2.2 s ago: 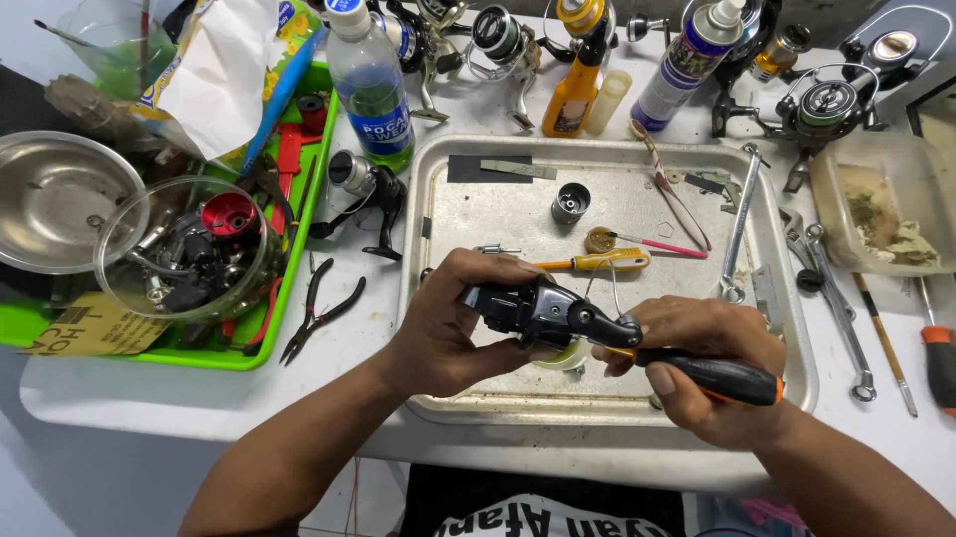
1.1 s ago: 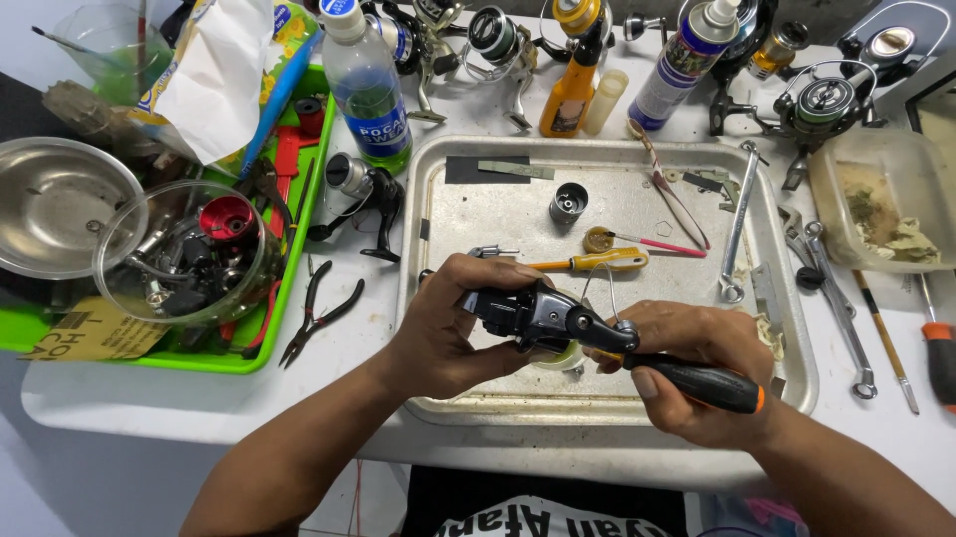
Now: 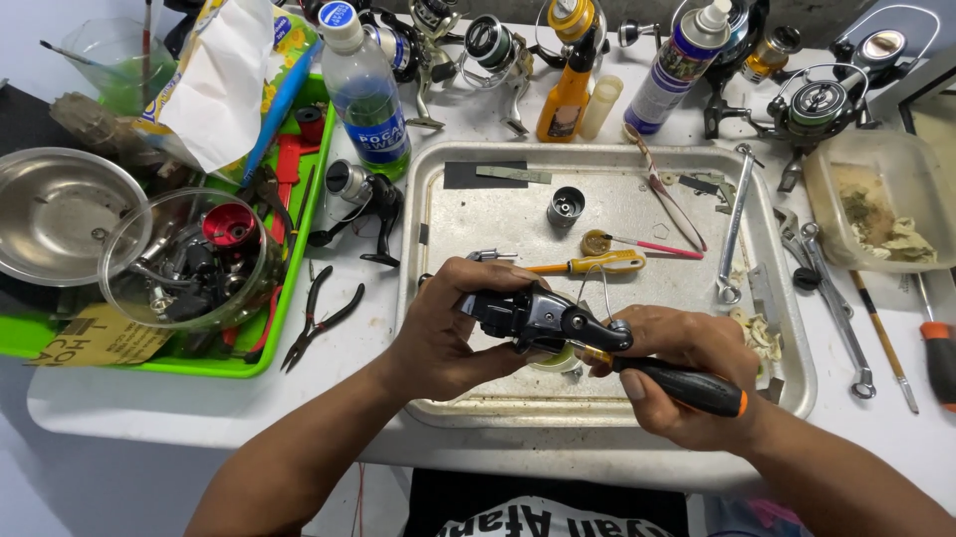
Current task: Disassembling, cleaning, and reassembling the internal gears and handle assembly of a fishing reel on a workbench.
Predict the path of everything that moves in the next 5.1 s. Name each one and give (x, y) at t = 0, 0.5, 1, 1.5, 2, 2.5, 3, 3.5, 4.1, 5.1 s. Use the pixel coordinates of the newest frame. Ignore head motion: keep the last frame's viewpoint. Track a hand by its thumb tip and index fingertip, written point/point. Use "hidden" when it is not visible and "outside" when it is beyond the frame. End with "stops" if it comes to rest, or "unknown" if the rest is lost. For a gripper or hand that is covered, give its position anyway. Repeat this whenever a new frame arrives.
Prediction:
black spinning fishing reel body: (535, 318) (533, 310) (535, 310) (536, 311) (541, 327) (542, 330) stops
black and orange screwdriver: (666, 377) (663, 351) (677, 359) (667, 352) (685, 350) (675, 353) (677, 345) (673, 345) (681, 349) (673, 347)
left hand: (530, 352)/(516, 284) (530, 349)/(511, 277) (534, 352)/(516, 277) (535, 352)/(519, 278) (541, 368)/(526, 290) (538, 374)/(529, 292) (532, 373)/(531, 288) stops
right hand: (627, 370)/(624, 353) (636, 348)/(619, 336) (651, 363)/(630, 343) (637, 354)/(622, 340) (654, 355)/(634, 339) (645, 358)/(620, 343) (628, 354)/(601, 353) (634, 344)/(614, 348) (629, 363)/(603, 363) (626, 351)/(606, 354)

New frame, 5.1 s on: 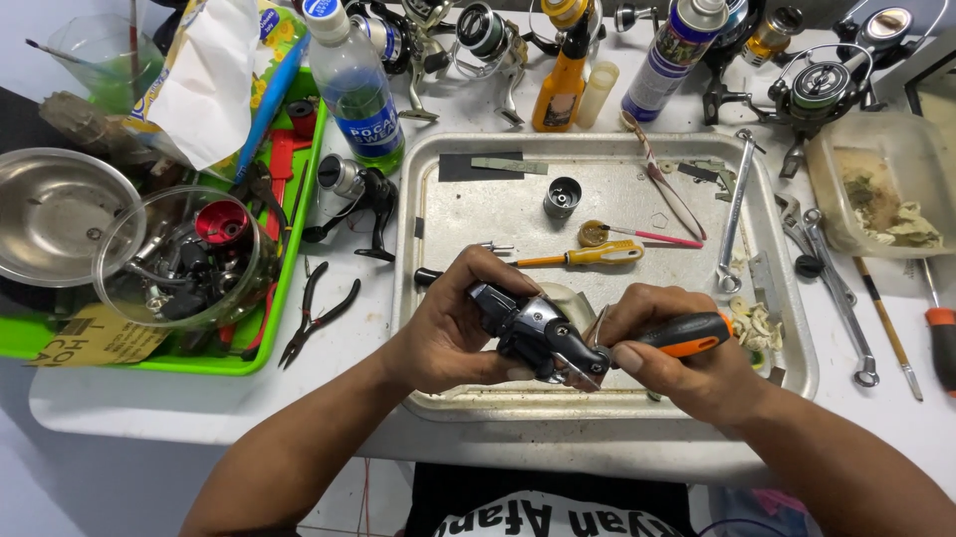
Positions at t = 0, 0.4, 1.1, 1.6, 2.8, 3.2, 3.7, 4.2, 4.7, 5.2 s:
black spinning fishing reel body: (533, 330) (534, 330) (530, 321) (530, 307) (533, 307) (533, 304) (533, 299) (531, 296) (521, 291) (514, 289)
black and orange screwdriver: (665, 339) (671, 342) (661, 360) (672, 397) (656, 400) (646, 417) (650, 402) (645, 410) (647, 377) (670, 372)
left hand: (519, 370)/(521, 284) (520, 368)/(519, 283) (519, 363)/(515, 281) (531, 358)/(513, 275) (533, 356)/(515, 274) (532, 353)/(517, 272) (532, 343)/(516, 268) (529, 340)/(515, 264) (529, 337)/(512, 264) (519, 336)/(503, 257)
right hand: (616, 344)/(597, 347) (619, 349)/(599, 352) (610, 376)/(590, 377) (621, 389)/(609, 361) (603, 383)/(596, 364) (595, 390)/(592, 364) (591, 377)/(590, 359) (593, 379)/(589, 359) (597, 367)/(585, 348) (625, 377)/(604, 361)

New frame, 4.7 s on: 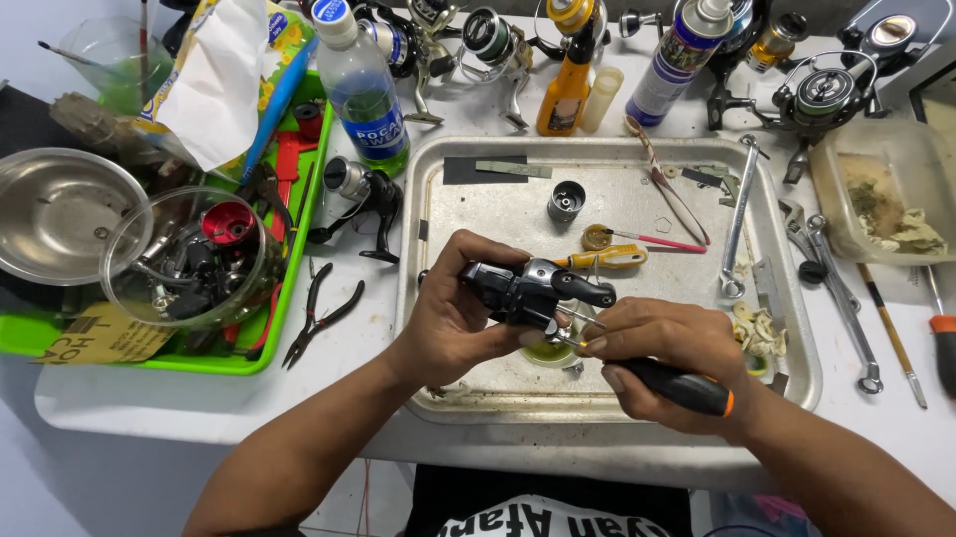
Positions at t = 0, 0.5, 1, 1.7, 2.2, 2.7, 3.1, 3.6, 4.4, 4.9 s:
black spinning fishing reel body: (529, 292) (522, 290) (483, 309) (493, 363) (501, 348) (507, 301) (537, 272) (553, 300) (572, 316) (569, 316)
black and orange screwdriver: (654, 379) (678, 375) (817, 287) (845, 318) (787, 337) (797, 341) (798, 349) (616, 379) (663, 423) (640, 388)
crumpled stained rag: (757, 330) (757, 330) (757, 330) (757, 330) (753, 330) (751, 334) (743, 329) (583, 326) (646, 360) (631, 333)
left hand: (536, 339)/(519, 265) (526, 337)/(511, 258) (460, 248)/(490, 250) (519, 307)/(527, 304) (526, 294)/(521, 298) (496, 253)/(512, 248) (519, 296)/(533, 214) (538, 334)/(546, 255) (554, 347)/(568, 275) (548, 349)/(561, 275)
right hand: (604, 369)/(592, 350) (632, 379)/(611, 363) (818, 298)/(775, 268) (831, 329)/(801, 292) (774, 346)/(784, 339) (746, 361)/(748, 317) (752, 356)/(752, 330) (587, 364)/(601, 328) (655, 398)/(648, 365) (638, 354)/(637, 342)

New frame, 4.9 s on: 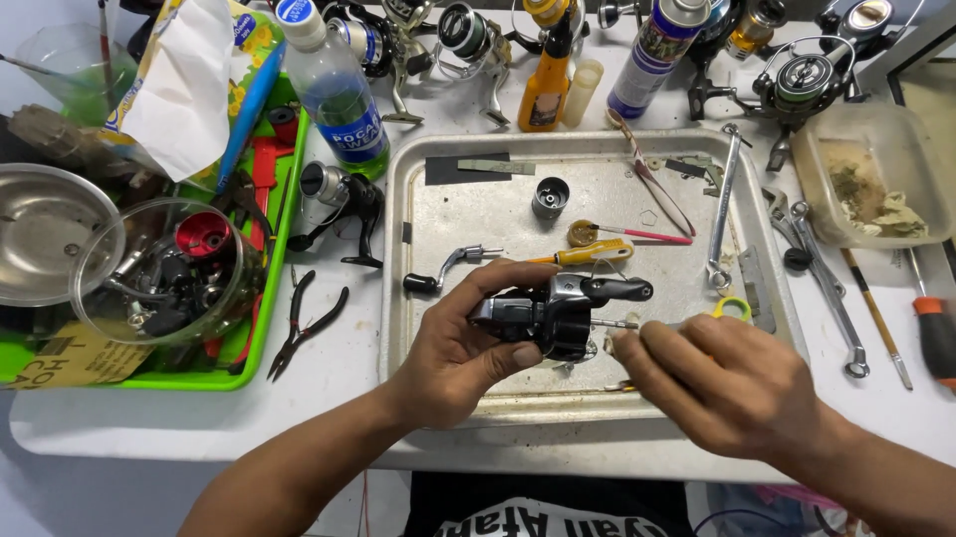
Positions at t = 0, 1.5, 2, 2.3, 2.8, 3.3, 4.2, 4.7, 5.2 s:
black spinning fishing reel body: (556, 316) (534, 414) (521, 400) (520, 410) (526, 413) (518, 409) (509, 331) (520, 276) (509, 242)
black and orange screwdriver: (630, 386) (637, 323) (617, 322) hidden hidden hidden (708, 312) (667, 270) (628, 277)
crumpled stained rag: (617, 340) (581, 322) (551, 315) (566, 330) (567, 344) (563, 341) (678, 326) (680, 348) (680, 348)
left hand: (536, 351)/(546, 274) (578, 363)/(571, 332) (546, 325)/(523, 343) (542, 327)/(549, 370) (557, 357)/(553, 375) (553, 349)/(555, 364) (486, 248)/(521, 283) (493, 276)/(520, 230) (475, 258)/(496, 223)
right hand: (628, 351)/(626, 339) (591, 347)/(605, 316) (591, 332)/(581, 315) (588, 333)/(583, 320) (585, 351)/(590, 349) (596, 350)/(592, 342) (685, 333)/(684, 319) (639, 295)/(636, 275) (610, 290)/(588, 285)

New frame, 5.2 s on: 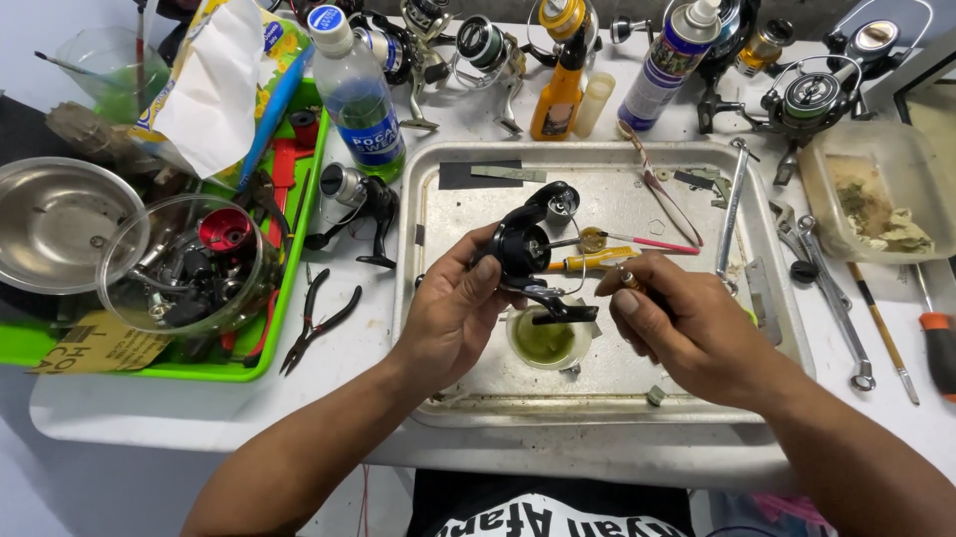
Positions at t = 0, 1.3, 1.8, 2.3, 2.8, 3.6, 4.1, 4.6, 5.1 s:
black spinning fishing reel body: (523, 251) (543, 309) (531, 312) (536, 338) (543, 372) (544, 365) (547, 352) (551, 333) (545, 338)
black and orange screwdriver: (639, 288) (713, 408) (778, 295) (744, 348) (641, 324) (679, 292) (653, 306) (665, 277) (672, 279)
crumpled stained rag: (689, 359) (689, 359) (689, 359) (711, 354) (629, 349) (644, 338) (643, 339) (632, 302) (639, 309)
left hand: (490, 265)/(511, 232) (529, 349)/(530, 273) (532, 344)/(541, 285) (543, 367)/(541, 319) (565, 385)/(561, 350) (559, 396)/(555, 341) (566, 372)/(559, 327) (565, 337)/(564, 318) (575, 345)/(565, 320)
right hand: (621, 300)/(600, 295) (624, 371)/(638, 364) (744, 298)/(735, 278) (731, 371)/(734, 349) (601, 383)/(601, 346) (646, 353)/(623, 333) (614, 361)/(611, 361) (611, 320)/(605, 301) (617, 317)/(603, 300)

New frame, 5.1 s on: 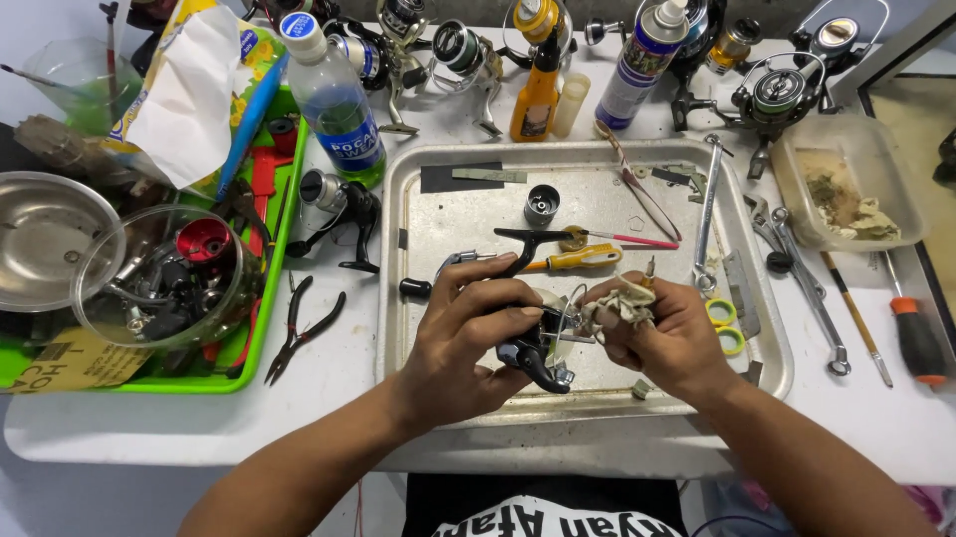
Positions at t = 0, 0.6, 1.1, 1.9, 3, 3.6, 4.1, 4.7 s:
black spinning fishing reel body: (526, 337) (525, 328) (505, 316) (525, 337) (532, 318) (540, 363) (544, 359) (513, 308)
black and orange screwdriver: (650, 274) (628, 287) (628, 304) (626, 331) (749, 292) (637, 338) (633, 346) (663, 251)
crumpled stained rag: (618, 304) (615, 322) (680, 264) (595, 327) (682, 345) stops
left hand: (556, 343)/(544, 318) (556, 355)/(539, 304) (540, 328)/(517, 286) (556, 351)/(532, 310) (533, 353)/(531, 273) (566, 413)/(556, 312) (566, 408)/(562, 317) (510, 338)/(515, 249)
right hand: (598, 313)/(583, 297) (584, 341)/(584, 328) (659, 277)/(652, 259) (589, 339)/(590, 316) (698, 317)/(703, 270) (617, 331)/(587, 308) (617, 325)/(586, 315) (622, 257)/(609, 241)

